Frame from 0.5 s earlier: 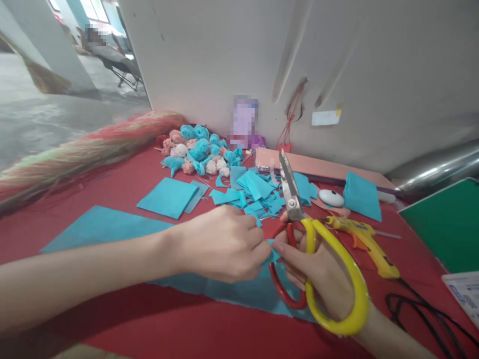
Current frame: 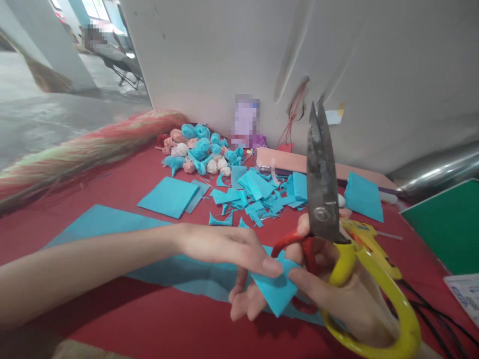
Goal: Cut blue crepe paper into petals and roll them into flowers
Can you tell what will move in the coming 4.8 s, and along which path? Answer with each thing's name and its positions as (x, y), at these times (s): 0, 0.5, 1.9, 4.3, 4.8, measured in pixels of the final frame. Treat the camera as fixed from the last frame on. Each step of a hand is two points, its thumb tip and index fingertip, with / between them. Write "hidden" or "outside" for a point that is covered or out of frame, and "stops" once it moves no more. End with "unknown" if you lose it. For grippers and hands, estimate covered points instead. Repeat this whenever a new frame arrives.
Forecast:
scissors with red and yellow handles: (312, 217) (329, 220) (304, 227) (296, 252) (293, 251)
small folded blue crepe paper piece: (277, 282) (281, 249) (265, 205) (267, 186) (264, 182)
left hand: (293, 275)/(245, 332) (283, 264)/(254, 294) (272, 214)/(248, 246) (265, 193)/(239, 228) (261, 185)/(237, 217)

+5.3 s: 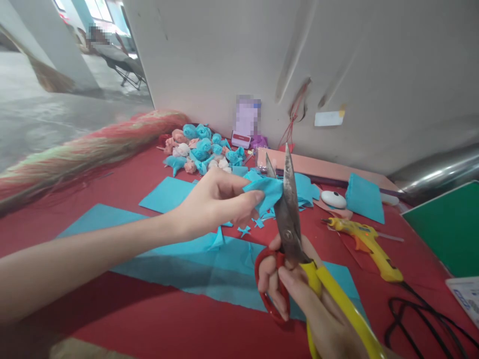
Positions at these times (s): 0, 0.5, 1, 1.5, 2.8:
scissors with red and yellow handles: (293, 250) (295, 248) (300, 237) (305, 219) (346, 218)
small folded blue crepe paper piece: (266, 191) (267, 186) (252, 176) (267, 207) (286, 237)
left hand: (263, 196)/(243, 227) (260, 191)/(243, 217) (248, 180)/(229, 197) (258, 211)/(242, 224) (279, 234)/(250, 247)
right hand: (275, 258)/(271, 253) (278, 248)/(271, 257) (281, 242)/(276, 254) (286, 231)/(281, 256) (302, 242)/(308, 234)

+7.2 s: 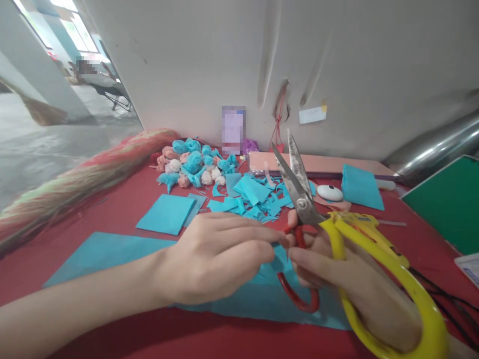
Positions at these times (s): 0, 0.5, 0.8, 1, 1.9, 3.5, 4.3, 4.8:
scissors with red and yellow handles: (309, 215) (307, 217) (306, 218) (297, 218) (296, 215) hidden hidden (312, 237)
small folded blue crepe paper piece: (279, 254) (272, 261) (274, 261) (280, 267) (276, 253) (240, 184) (253, 202) (241, 191)
left hand: (257, 256)/(273, 268) (276, 232)/(274, 252) (267, 230)/(280, 229) (271, 261)/(283, 258) (281, 257)/(250, 285) (243, 187)/(231, 215) (252, 206)/(239, 241) (243, 196)/(234, 222)

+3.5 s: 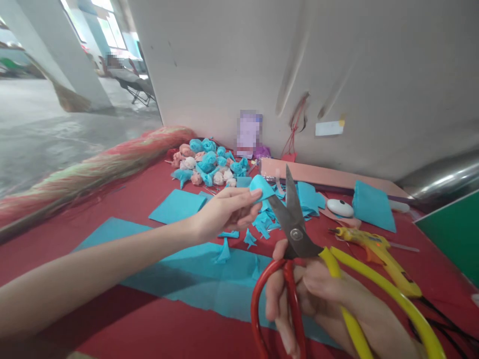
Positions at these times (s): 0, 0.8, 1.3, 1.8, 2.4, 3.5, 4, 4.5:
scissors with red and yellow handles: hidden hidden (331, 248) (305, 229) (304, 231) hidden hidden (317, 246)
small folded blue crepe paper piece: (261, 188) (274, 207) (261, 195) (275, 253) (275, 274) (238, 197) (232, 186) (243, 219)
left hand: (264, 191)/(250, 217) (274, 211)/(256, 243) (262, 200)/(251, 224) (273, 264)/(265, 280) (273, 257)/(264, 270) (236, 199)/(224, 220) (229, 188)/(217, 207) (242, 221)/(215, 240)

